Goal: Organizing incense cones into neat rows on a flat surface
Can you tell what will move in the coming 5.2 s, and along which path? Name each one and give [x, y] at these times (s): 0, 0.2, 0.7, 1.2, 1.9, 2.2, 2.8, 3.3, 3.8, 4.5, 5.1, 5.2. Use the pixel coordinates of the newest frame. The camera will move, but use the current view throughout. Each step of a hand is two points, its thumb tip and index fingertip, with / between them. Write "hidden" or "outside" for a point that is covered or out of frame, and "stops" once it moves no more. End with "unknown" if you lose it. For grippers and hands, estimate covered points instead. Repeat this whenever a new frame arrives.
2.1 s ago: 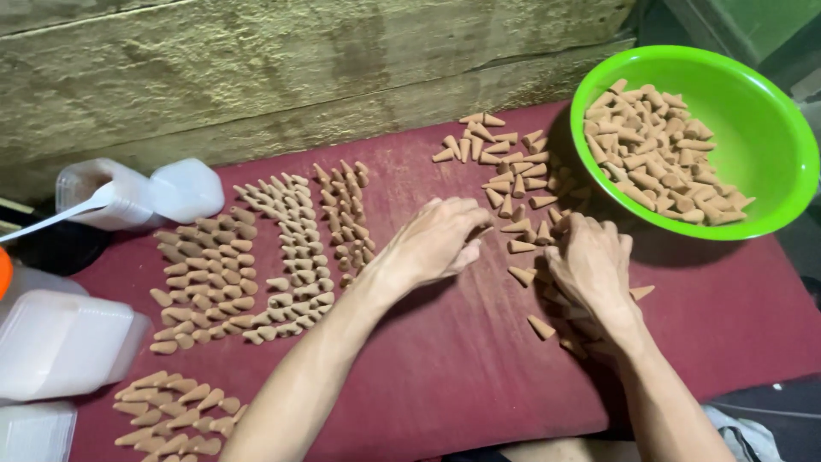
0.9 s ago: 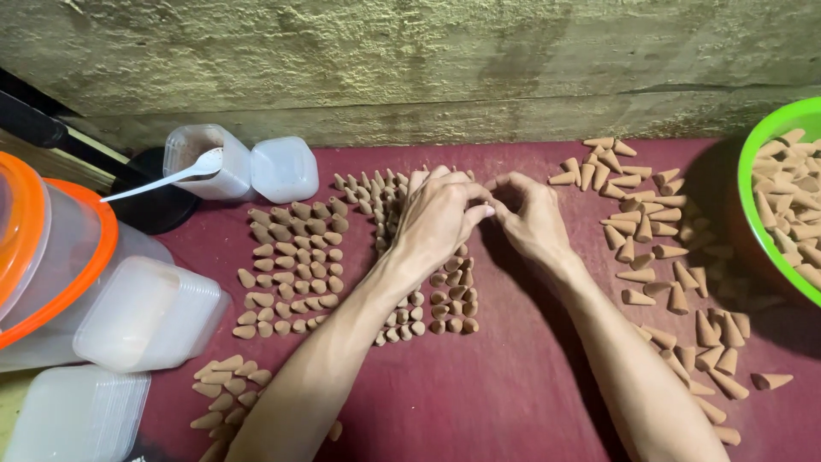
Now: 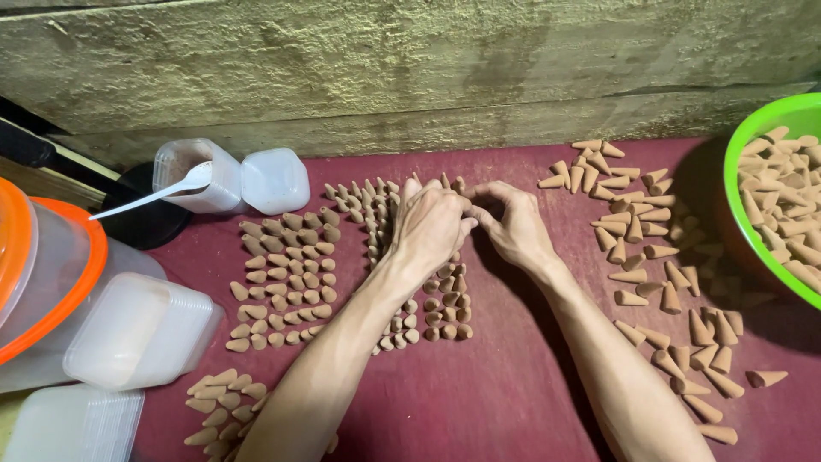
left hand: [478, 226]/[472, 220] [474, 221]/[469, 213] [556, 299]/[557, 281] outside outside outside outside outside outside outside outside outside
right hand: [466, 210]/[464, 195] [471, 212]/[469, 192] [578, 249]/[583, 233] outside outside outside outside outside outside outside outside outside

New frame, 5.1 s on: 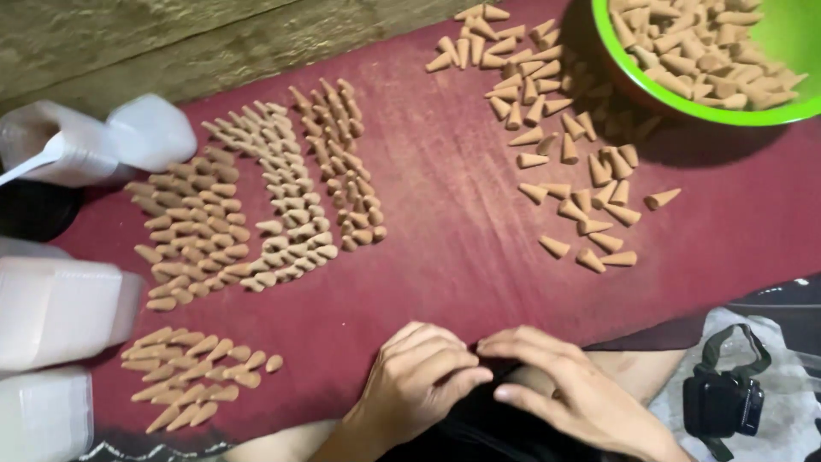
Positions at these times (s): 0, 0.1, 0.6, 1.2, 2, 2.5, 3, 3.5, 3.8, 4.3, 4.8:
brown incense cone: hidden hidden [558, 136] [537, 123] [333, 124] [336, 128] [345, 134] [331, 126] [339, 125] [347, 124] hidden
brown incense cone: hidden hidden hidden [642, 209] [363, 122] [356, 124] hidden hidden hidden hidden hidden
left hand: [491, 369]/[474, 370] [522, 321]/[505, 320] [558, 160]/[550, 130] [538, 141]/[535, 126] [336, 130]/[326, 119] [340, 132]/[331, 123] [350, 133]/[345, 126] [329, 128]/[327, 126] [336, 128]/[334, 127] [346, 129]/[341, 123] [437, 153]/[435, 147]
right hand: [495, 396]/[478, 357] [540, 341]/[530, 307] [625, 221]/[632, 202] [635, 220]/[644, 198] [365, 131]/[363, 119] [365, 144]/[362, 123] [365, 152]/[359, 133] [367, 159]/[362, 145] [370, 160]/[369, 147] [378, 166]/[377, 146] [539, 131]/[533, 120]

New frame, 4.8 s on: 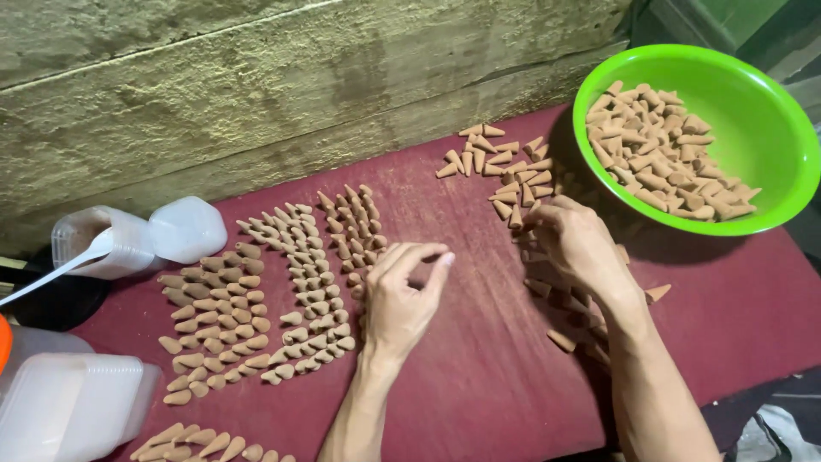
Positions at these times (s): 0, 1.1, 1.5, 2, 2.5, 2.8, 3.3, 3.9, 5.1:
brown incense cone: hidden [519, 221] [499, 246] [381, 255] [360, 254] [363, 256] [374, 260] [371, 255] hidden
brown incense cone: hidden hidden [522, 234] [435, 261] [390, 258] [387, 263] [392, 273] [392, 274] hidden
left hand: [448, 258]/[447, 253] [525, 230]/[518, 218] [505, 254]/[503, 229] [393, 262]/[383, 248] [367, 259]/[362, 246] [368, 261]/[365, 247] [383, 267]/[375, 253] [373, 260]/[368, 254] [497, 209]/[496, 197]
right hand: [535, 234]/[529, 225] [547, 239]/[546, 231] [520, 245]/[514, 222] [435, 269]/[434, 261] [390, 267]/[390, 258] [390, 273]/[392, 244] [391, 282]/[392, 265] [391, 284]/[393, 270] [567, 209]/[558, 201]

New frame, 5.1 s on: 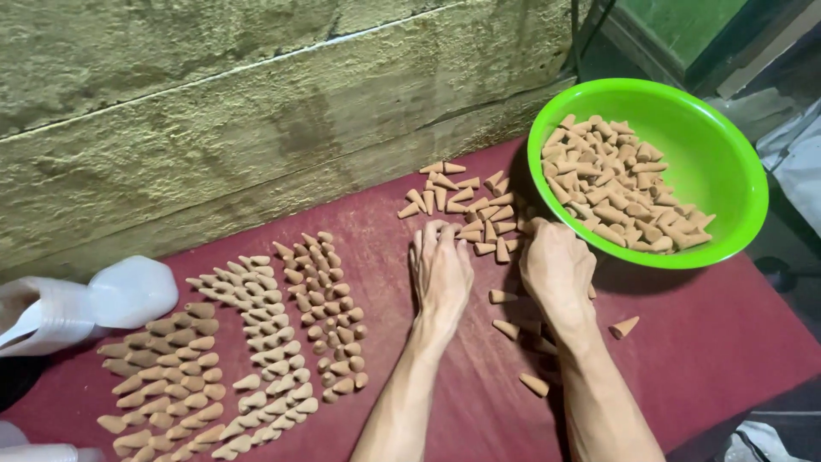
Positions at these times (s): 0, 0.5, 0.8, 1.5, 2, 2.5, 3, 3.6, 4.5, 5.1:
brown incense cone: [470, 236] [472, 239] [469, 233] [451, 232] [371, 340] [333, 384] [339, 383] [353, 381] hidden hidden
brown incense cone: hidden hidden [492, 237] [469, 229] [391, 310] [370, 345] [368, 342] [364, 365] [368, 355] [371, 356]
left hand: [462, 247]/[459, 233] [466, 249]/[459, 244] [463, 245]/[459, 240] [459, 231]/[462, 219] [381, 338]/[372, 322] [339, 383]/[334, 373] [349, 384]/[342, 376] [365, 379]/[356, 375] [340, 383]/[338, 381] [359, 388]/[355, 385]
right hand: [531, 243]/[522, 234] [519, 256]/[516, 248] [498, 251]/[505, 244] [465, 239]/[460, 218] [398, 317]/[389, 295] [368, 353]/[376, 344] [365, 351]/[376, 340] [366, 406]/[366, 376] [367, 365]/[370, 351] [423, 308]/[423, 308]

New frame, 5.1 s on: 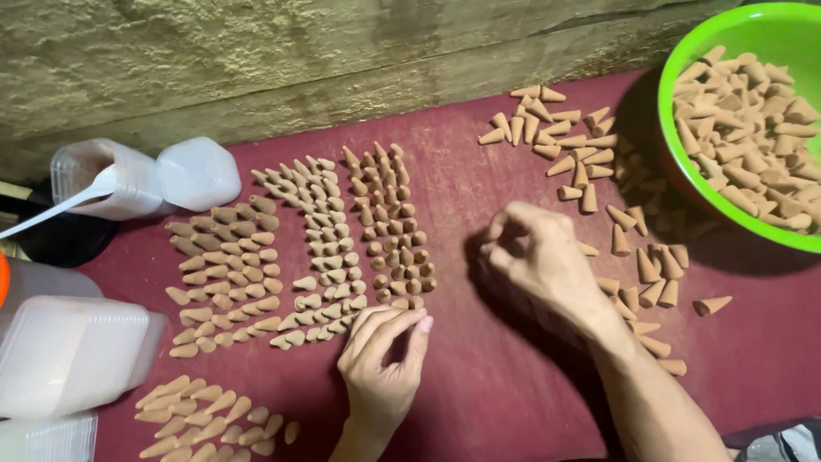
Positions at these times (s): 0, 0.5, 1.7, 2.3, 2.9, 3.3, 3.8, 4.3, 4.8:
brown incense cone: [517, 130] [517, 130] [508, 135] [575, 136] [440, 270] [397, 339] [410, 355] [417, 344] [459, 297]
brown incense cone: hidden hidden [575, 171] [590, 148] [476, 235] [439, 309] [432, 307] stops
left hand: [425, 314]/[422, 310] [550, 238]/[550, 226] [508, 152]/[507, 140] [566, 152]/[578, 142] [451, 282]/[454, 266] [407, 347]/[395, 333] [421, 358]/[405, 352] [428, 345]/[409, 343] [449, 320]/[437, 321]
right hand: [493, 246]/[495, 246] [580, 192]/[590, 173] [579, 184]/[579, 172] [601, 163]/[599, 144] [478, 254]/[476, 232] [438, 330]/[440, 313] [426, 323]/[440, 310] [433, 372]/[433, 339] [454, 305]/[452, 298]

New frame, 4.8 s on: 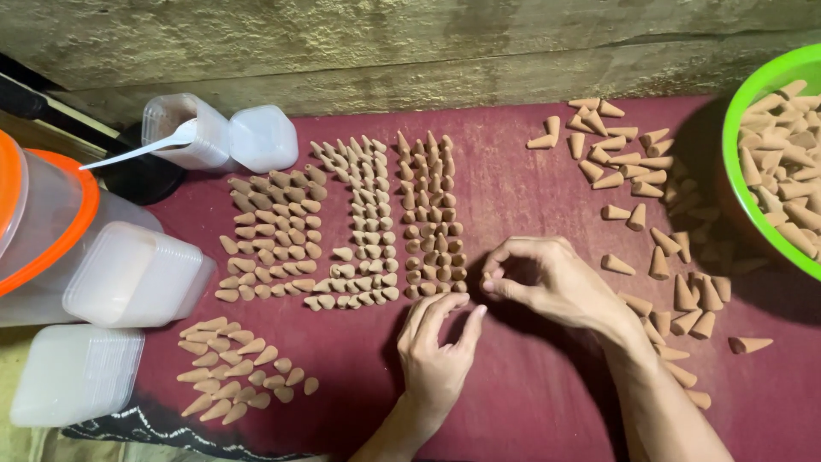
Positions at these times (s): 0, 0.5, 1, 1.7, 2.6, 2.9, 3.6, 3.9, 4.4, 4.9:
brown incense cone: [617, 264] [617, 264] [573, 261] [504, 254] [473, 269] stops
left hand: [477, 302]/[466, 299] [452, 303]/[456, 302] [515, 304]/[514, 302] [534, 304]/[527, 311] [420, 376]/[417, 385] [424, 377]/[418, 386] [615, 273]/[615, 259] [611, 212]/[618, 193] [599, 204]/[604, 186] [593, 209]/[596, 194]
right hand: [484, 287]/[483, 281] [474, 286]/[470, 279] [602, 265]/[592, 242] [509, 258]/[502, 248] [484, 280]/[470, 259] [490, 274]/[480, 274] [651, 226]/[646, 204] [639, 196]/[635, 184] [609, 198]/[608, 180] [594, 199]/[584, 182]

